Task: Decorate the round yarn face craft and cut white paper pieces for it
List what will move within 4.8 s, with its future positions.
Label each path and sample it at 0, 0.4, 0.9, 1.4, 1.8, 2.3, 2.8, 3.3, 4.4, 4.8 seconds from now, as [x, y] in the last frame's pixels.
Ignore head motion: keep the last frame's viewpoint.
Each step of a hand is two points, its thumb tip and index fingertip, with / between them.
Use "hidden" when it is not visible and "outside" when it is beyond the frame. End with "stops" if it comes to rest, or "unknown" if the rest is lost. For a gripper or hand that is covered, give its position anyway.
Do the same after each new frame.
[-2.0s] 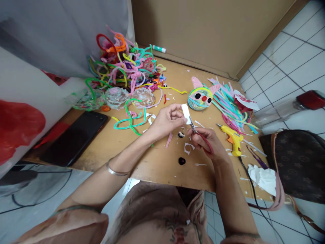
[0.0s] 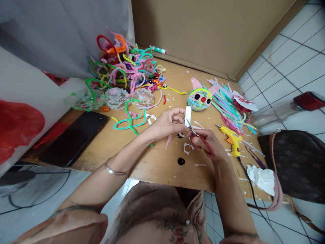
red-handled scissors: [197, 136] [196, 136] [195, 137] [195, 137] [194, 140] [193, 141] [197, 135] [203, 132] [207, 126] [204, 128]
white paper strip: [188, 116] [190, 117] [190, 118] [189, 119] [186, 121] [185, 122] [185, 115] [191, 120] [183, 114] [190, 132]
left hand: [187, 131]/[188, 120] [185, 130]/[188, 120] [184, 130]/[187, 121] [187, 129]/[187, 123] [189, 120]/[182, 127] [188, 121]/[183, 126] [187, 118]/[180, 119] [188, 125]/[185, 127] [186, 119]/[182, 117] [190, 135]/[189, 135]
right hand: [191, 140]/[187, 140] [188, 141]/[189, 142] [186, 144]/[188, 143] [185, 145]/[187, 142] [184, 146]/[185, 145] [183, 147]/[184, 146] [187, 141]/[189, 140] [197, 132]/[193, 135] [200, 125]/[198, 128] [193, 133]/[197, 127]

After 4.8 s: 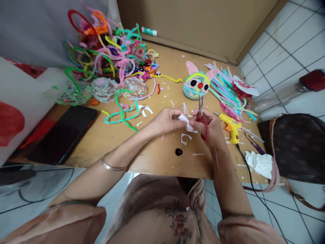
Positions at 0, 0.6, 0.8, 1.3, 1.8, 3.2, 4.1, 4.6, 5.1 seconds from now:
red-handled scissors: [201, 117] [208, 113] [202, 115] [191, 125] [189, 124] [191, 124] [189, 126] [185, 130] [186, 128]
white paper strip: [186, 122] [194, 113] [188, 101] [188, 101] [189, 101] [189, 102] [186, 105] [179, 111] [178, 108]
left hand: [187, 124]/[185, 125] [194, 123]/[185, 117] [186, 112]/[181, 108] [185, 112]/[179, 106] [187, 111]/[178, 107] [185, 112]/[179, 107] [183, 103]/[178, 103] [181, 105]/[178, 108] [176, 103]/[173, 106]
right hand: [188, 122]/[194, 116] [194, 115]/[199, 113] [190, 116]/[193, 115] [178, 127]/[180, 126] [178, 125]/[180, 127] [179, 124]/[181, 128] [176, 128]/[181, 130] [173, 134]/[179, 136] [176, 132]/[180, 134]

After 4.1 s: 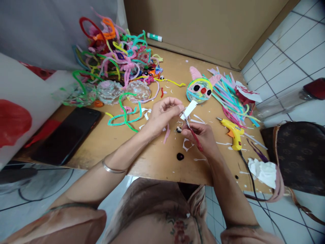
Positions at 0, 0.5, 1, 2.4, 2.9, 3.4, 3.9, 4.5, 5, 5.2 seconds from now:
red-handled scissors: [191, 131] [188, 135] [189, 132] [199, 127] [198, 127] [211, 118] [203, 121] [194, 130] stops
white paper strip: [189, 110] [182, 115] [181, 113] [189, 114] [186, 112] [187, 122] [187, 114] [188, 106] stops
left hand: [186, 108]/[181, 107] [185, 110]/[181, 113] [179, 107]/[177, 110] [196, 120]/[186, 123] [192, 116]/[185, 118] [190, 128]/[187, 125] [191, 118]/[184, 117] [186, 116]/[182, 107] [189, 115]/[182, 108] [189, 115]/[181, 109]
right hand: [179, 133]/[183, 134] [176, 139]/[181, 140] [178, 136]/[182, 138] [191, 127]/[190, 135] [190, 126]/[190, 133] [197, 120]/[202, 117] [189, 125]/[192, 122] [183, 131]/[184, 131] [181, 130]/[182, 129] [182, 130]/[182, 129]

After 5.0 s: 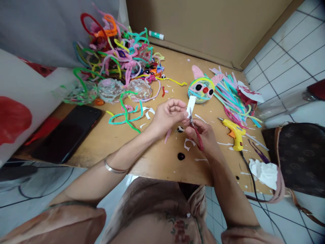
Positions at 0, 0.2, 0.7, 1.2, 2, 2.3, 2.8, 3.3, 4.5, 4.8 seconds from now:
red-handled scissors: [196, 129] [195, 129] [195, 129] [196, 130] [196, 131] [194, 132] [200, 127] [201, 125] [196, 129] [195, 130]
white paper strip: [191, 106] [190, 105] [190, 105] [191, 106] [192, 107] [187, 110] [187, 107] [193, 114] [183, 108] [183, 108]
left hand: [191, 115]/[183, 108] [191, 114]/[183, 108] [191, 114]/[183, 109] [191, 115]/[184, 107] [191, 117]/[183, 108] [190, 107]/[182, 105] [184, 108]/[179, 113] [189, 123]/[186, 124] [185, 104]/[178, 105] [185, 103]/[178, 105]
right hand: [183, 130]/[184, 129] [184, 129]/[183, 128] [184, 129]/[182, 127] [184, 130]/[186, 132] [183, 132]/[188, 135] [181, 134]/[185, 135] [189, 127]/[189, 131] [192, 125]/[192, 131] [185, 130]/[188, 135] [184, 131]/[188, 135]

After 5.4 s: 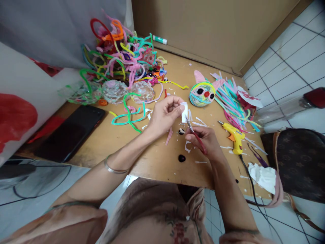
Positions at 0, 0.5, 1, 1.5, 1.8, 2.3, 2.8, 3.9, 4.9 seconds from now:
red-handled scissors: [194, 134] [195, 133] [200, 129] [200, 129] [208, 125] [216, 121] [217, 122] [195, 134] [195, 134]
white paper strip: [185, 112] [185, 112] [191, 115] [193, 115] [191, 113] [194, 121] [198, 119] [191, 117] [190, 113]
left hand: [189, 107]/[183, 108] [188, 108]/[182, 107] [193, 120]/[188, 118] [193, 120]/[188, 119] [193, 118]/[186, 116] [196, 124]/[189, 123] [199, 123]/[194, 120] [193, 118]/[185, 111] [192, 113]/[186, 115]
right hand: [182, 138]/[188, 140] [183, 136]/[189, 139] [191, 130]/[191, 133] [191, 130]/[193, 137] [199, 123]/[197, 125] [199, 126]/[205, 119] [201, 125]/[205, 121] [194, 126]/[191, 119] [200, 122]/[198, 127]

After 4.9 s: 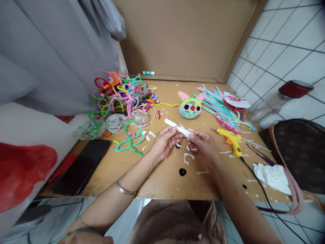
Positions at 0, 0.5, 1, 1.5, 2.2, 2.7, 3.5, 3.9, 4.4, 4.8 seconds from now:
white paper strip: [178, 128] [180, 128] [179, 129] [186, 127] [184, 127] [183, 127] [209, 125] [199, 128] [202, 129] [197, 134]
left hand: [179, 128]/[176, 130] [179, 126]/[177, 130] [178, 127]/[174, 133] [185, 135]/[182, 132] [187, 136]/[183, 133] [188, 136]/[183, 133] [192, 144]/[189, 140] [182, 135]/[179, 132] [177, 140]/[177, 127] [187, 137]/[177, 136]
right hand: [187, 134]/[189, 139] [188, 133]/[189, 141] [187, 134]/[189, 141] [186, 135]/[191, 140] [183, 139]/[191, 141] [189, 135]/[193, 136] [203, 127]/[207, 128] [202, 128]/[209, 122] [202, 128]/[209, 123] [190, 135]/[194, 130]

